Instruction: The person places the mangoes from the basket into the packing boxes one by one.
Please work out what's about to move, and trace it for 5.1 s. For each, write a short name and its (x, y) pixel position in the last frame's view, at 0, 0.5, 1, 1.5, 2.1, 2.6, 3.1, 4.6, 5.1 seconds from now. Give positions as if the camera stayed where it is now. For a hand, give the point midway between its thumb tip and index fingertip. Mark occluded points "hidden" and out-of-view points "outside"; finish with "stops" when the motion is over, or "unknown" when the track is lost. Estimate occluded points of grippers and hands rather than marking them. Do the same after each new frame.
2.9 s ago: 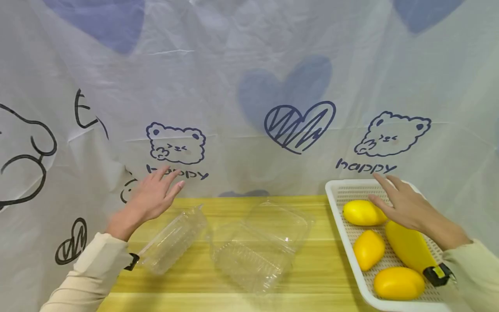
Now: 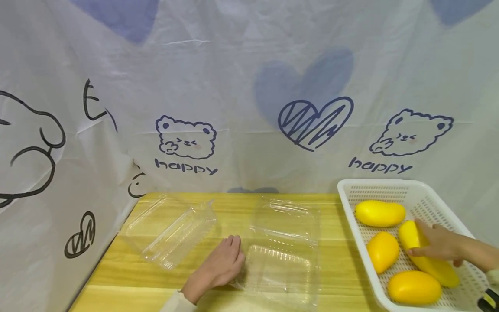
clear plastic clamshell box: (282, 250) (283, 250) (282, 242) (282, 241) stops
large yellow mango: (428, 254) (428, 254) (428, 254) (426, 253) (429, 252) (429, 247) (435, 244) (437, 219) (445, 208)
left hand: (240, 248) (243, 241) stops
right hand: (401, 230) (401, 232) (399, 233) (398, 230) (402, 229) (402, 224) (406, 219) (426, 197) (441, 191)

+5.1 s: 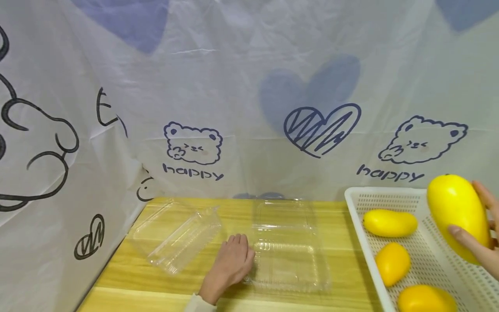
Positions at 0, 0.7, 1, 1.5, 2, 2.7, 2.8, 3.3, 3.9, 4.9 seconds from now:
large yellow mango: (459, 218) (462, 217) (450, 215) (408, 215) (387, 218) (351, 223) (345, 225) (327, 232) (309, 240) (287, 257)
right hand: (454, 200) (462, 206) (447, 204) (402, 203) (379, 208) (342, 214) (336, 215) (320, 222) (303, 231) (284, 248)

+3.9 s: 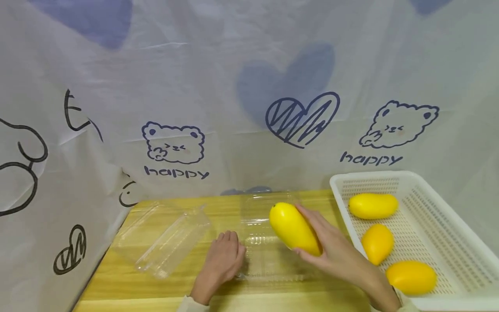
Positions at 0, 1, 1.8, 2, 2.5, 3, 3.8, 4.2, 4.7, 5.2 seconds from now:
large yellow mango: (296, 231) (277, 249) (275, 261) stops
right hand: (291, 223) (273, 241) (270, 251) (270, 251) (267, 250) (270, 248) (284, 229) (300, 222) (326, 212) (349, 218)

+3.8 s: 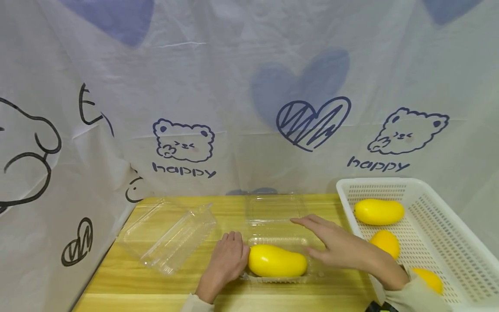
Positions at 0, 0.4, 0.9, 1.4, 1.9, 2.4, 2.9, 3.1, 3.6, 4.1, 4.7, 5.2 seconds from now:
small orange-yellow mango: (384, 249) (384, 249) (384, 249) (384, 249) (384, 249) (381, 252) (380, 250) (380, 250) (382, 249) (386, 242) (385, 228) (386, 221)
right hand: (292, 230) (308, 224) (334, 215) (356, 222) (361, 239) (367, 249) (366, 248) (366, 248) (369, 247) (373, 241) (370, 226) (369, 218)

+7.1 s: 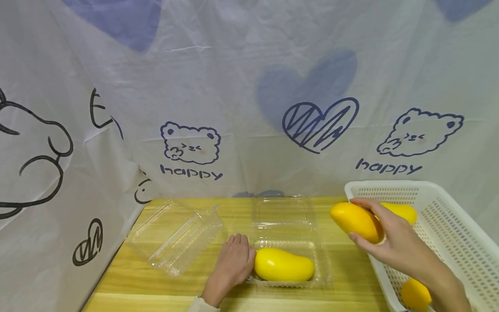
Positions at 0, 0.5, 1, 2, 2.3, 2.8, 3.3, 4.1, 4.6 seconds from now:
small orange-yellow mango: (357, 223) (339, 219) (329, 220) (311, 227) (305, 232) (299, 239) (295, 242) stops
right hand: (341, 215) (326, 212) (318, 212) (303, 220) (298, 225) (292, 230) (289, 234) stops

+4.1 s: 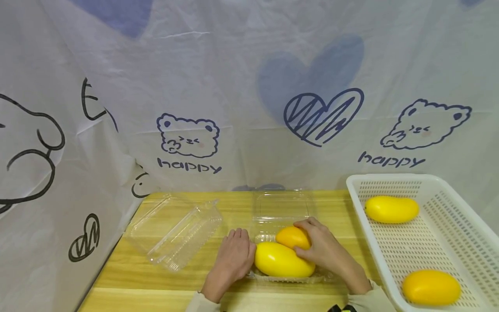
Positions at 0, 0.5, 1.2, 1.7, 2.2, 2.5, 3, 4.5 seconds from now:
clear plastic clamshell box: (286, 235) (286, 235) (286, 235) (286, 235) (286, 235) (283, 236) (284, 234) (286, 223)
right hand: (290, 232) (290, 232) (296, 221) (309, 208) (314, 208) (312, 208) (310, 208) (311, 199)

